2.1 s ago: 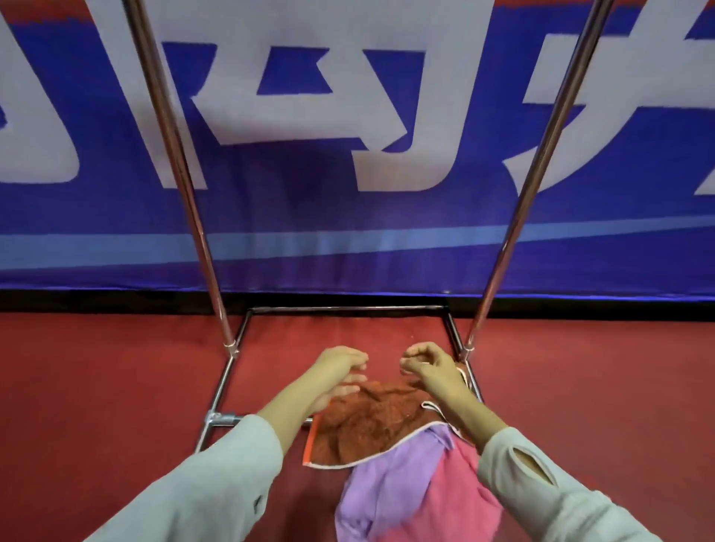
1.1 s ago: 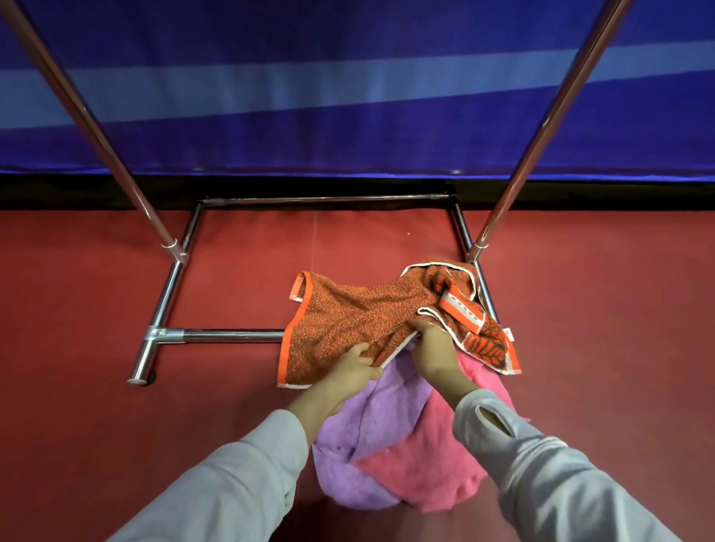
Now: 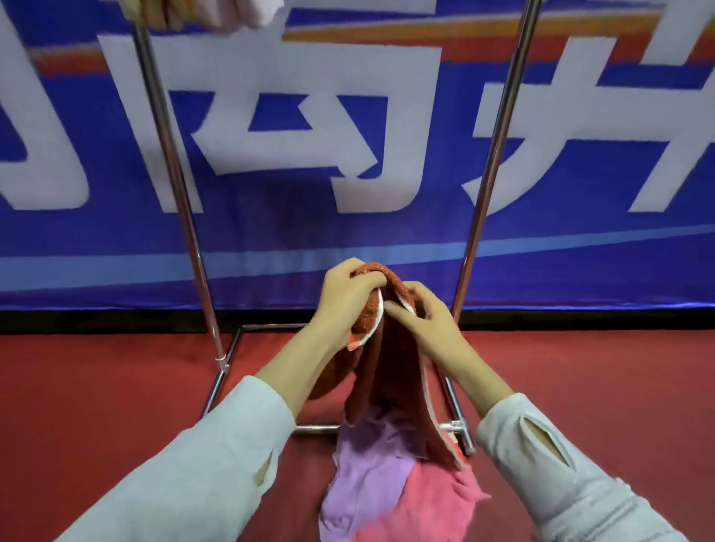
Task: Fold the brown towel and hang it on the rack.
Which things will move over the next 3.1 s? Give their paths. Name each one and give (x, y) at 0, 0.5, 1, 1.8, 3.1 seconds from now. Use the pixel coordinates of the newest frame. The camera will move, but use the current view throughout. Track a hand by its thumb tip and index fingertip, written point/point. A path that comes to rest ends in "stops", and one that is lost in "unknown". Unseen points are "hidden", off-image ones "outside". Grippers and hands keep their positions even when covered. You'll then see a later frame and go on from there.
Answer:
brown towel with orange pattern and white trim: (391, 358) (374, 375) (370, 402) (369, 439) (345, 423)
left hand: (383, 283)/(376, 282) (334, 267)/(349, 236) (336, 319)/(353, 262) (430, 314)/(401, 275) (376, 262)/(377, 265)
right hand: (384, 303)/(383, 296) (396, 231)/(384, 236) (420, 252)/(407, 257) (404, 247)/(388, 283) (387, 273)/(377, 281)

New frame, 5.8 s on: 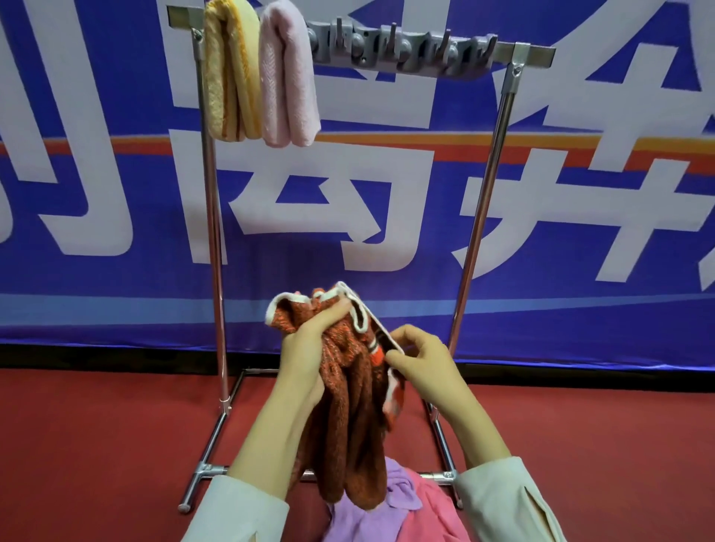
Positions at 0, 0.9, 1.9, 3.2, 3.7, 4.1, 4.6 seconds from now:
brown towel with orange pattern and white trim: (349, 397) (349, 421) (378, 431) (370, 428) (358, 401) (352, 385) (352, 379)
left hand: (353, 304)/(333, 293) (345, 322)/(355, 311) (353, 301)/(361, 322) (388, 319)/(400, 318) (294, 283)/(304, 278) (277, 297)/(287, 291) (267, 301)/(275, 292)
right hand: (387, 357)/(382, 353) (369, 351)/(370, 317) (391, 308)/(385, 327) (391, 316)/(399, 341) (411, 397)/(425, 401) (437, 385)/(455, 352) (453, 357)/(458, 355)

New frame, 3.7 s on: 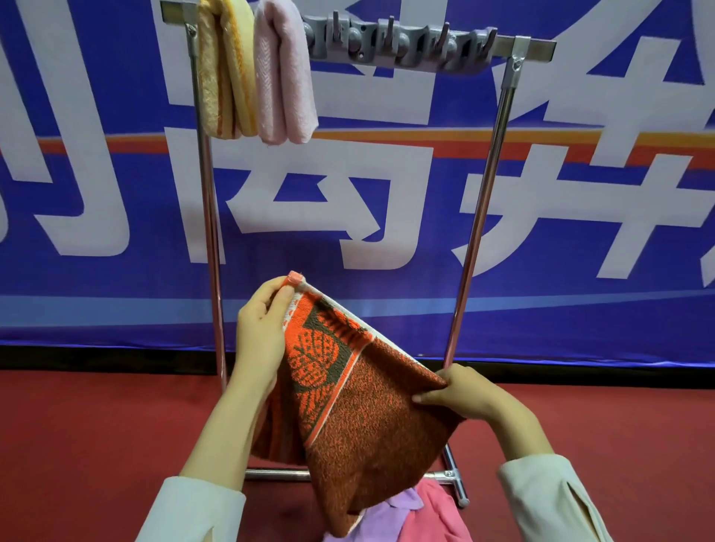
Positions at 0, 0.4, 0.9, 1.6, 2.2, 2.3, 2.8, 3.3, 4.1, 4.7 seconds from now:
brown towel with orange pattern and white trim: (357, 402) (351, 385) (351, 380) (359, 390) (364, 412) (363, 419) (365, 370) (365, 404) (350, 429) (369, 422)
left hand: (291, 282)/(301, 277) (274, 296)/(284, 291) (264, 300)/(272, 292) (258, 303)/(268, 299) (279, 298)/(273, 313) (290, 296)/(283, 312) (267, 335)/(295, 330) (324, 333)/(302, 289) (368, 332)/(356, 330) (383, 333)/(397, 336)
right hand: (411, 397)/(425, 401) (438, 384)/(455, 351) (453, 356)/(459, 354) (456, 338)/(453, 342) (461, 323)/(455, 321) (454, 319)/(442, 317) (509, 334)/(481, 324) (441, 339)/(429, 321) (376, 356)/(381, 352) (380, 351)/(403, 343)

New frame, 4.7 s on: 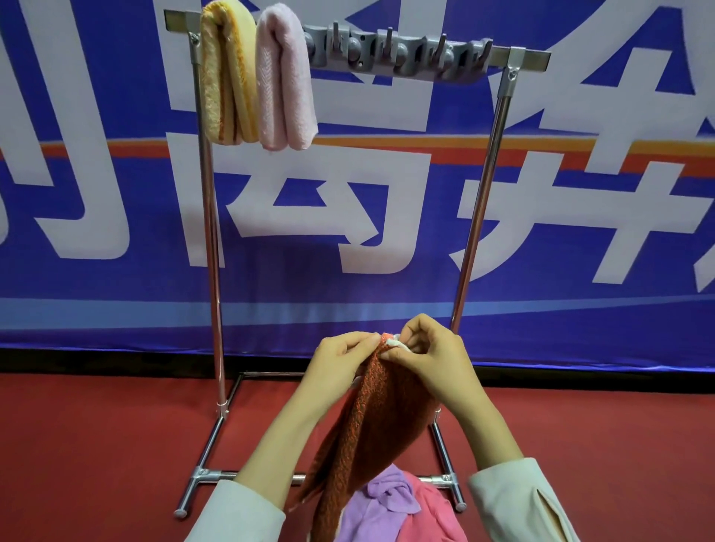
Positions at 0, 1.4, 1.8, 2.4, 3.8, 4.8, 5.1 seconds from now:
brown towel with orange pattern and white trim: (366, 425) (338, 406) (334, 419) (352, 412) (334, 411) (337, 417) (341, 418)
left hand: (381, 337)/(395, 340) (325, 319)/(337, 319) (328, 317)/(339, 317) (313, 321)/(322, 320) (317, 318)/(326, 314) (309, 311)/(318, 311) (311, 315)/(321, 316)
right hand: (378, 354)/(400, 346) (405, 382)/(409, 385) (380, 387)/(394, 379) (391, 357)/(406, 357) (395, 392)/(402, 392) (401, 354)/(417, 373) (394, 382)/(425, 382)

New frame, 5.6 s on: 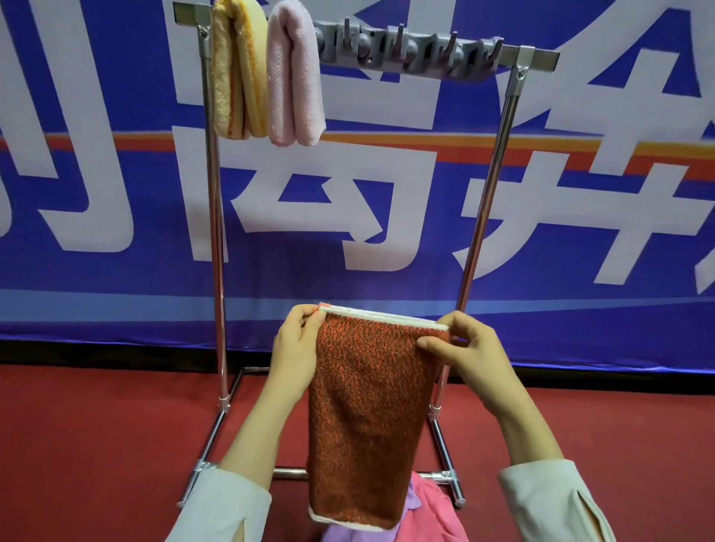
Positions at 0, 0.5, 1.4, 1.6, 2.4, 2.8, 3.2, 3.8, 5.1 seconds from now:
brown towel with orange pattern and white trim: (369, 416) (372, 414) (342, 428) (338, 433) (371, 433) (389, 439) (366, 426) (391, 431) (408, 377)
left hand: (320, 308)/(326, 312) (318, 313)/(343, 316) (357, 317)/(340, 310) (354, 319)/(328, 325) (382, 344)/(369, 330) (401, 361)/(393, 335) (385, 344)/(369, 321) (383, 343)/(367, 320) (404, 369)/(391, 355)
right hand: (416, 343)/(434, 343) (436, 322)/(425, 312) (380, 354)/(374, 348) (377, 371)/(371, 364) (381, 353)/(396, 319) (392, 340)/(409, 310) (401, 355)/(413, 330) (409, 322)/(428, 300) (441, 293)/(429, 291)

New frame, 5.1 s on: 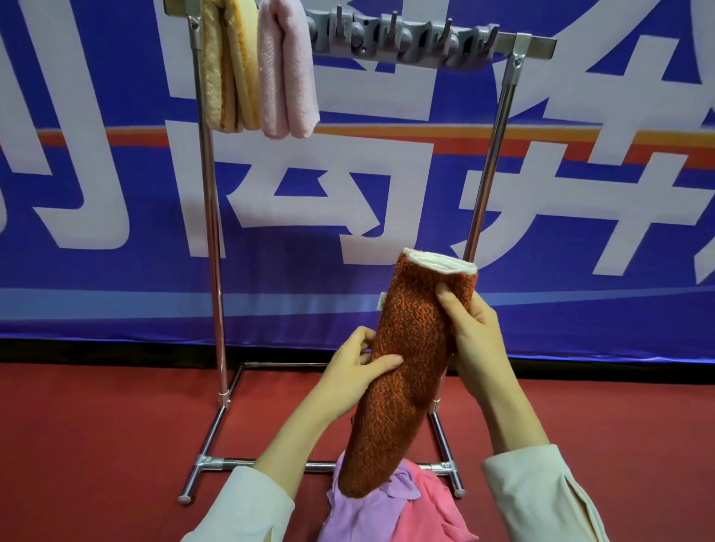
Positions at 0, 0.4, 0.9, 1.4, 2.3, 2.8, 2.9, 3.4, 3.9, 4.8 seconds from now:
brown towel with orange pattern and white trim: (404, 369) (425, 379) (415, 411) (384, 389) (376, 377) (374, 377) (377, 382) (388, 376) (385, 343) (391, 349)
left hand: (400, 361)/(387, 348) (415, 373)/(421, 355) (424, 396)/(434, 389) (381, 326)/(385, 321) (383, 344)/(387, 294) (391, 329)/(365, 273) (399, 334)/(362, 276) (397, 361)/(382, 344) (383, 319)/(367, 316) (370, 335)/(391, 344)
right hand: (437, 285)/(424, 282) (449, 290)/(424, 285) (473, 291)/(450, 297) (380, 336)/(377, 350) (389, 354)/(396, 299) (395, 340)/(399, 332) (398, 339)/(394, 330) (407, 314)/(410, 311) (380, 361)/(371, 348) (395, 330)/(378, 331)

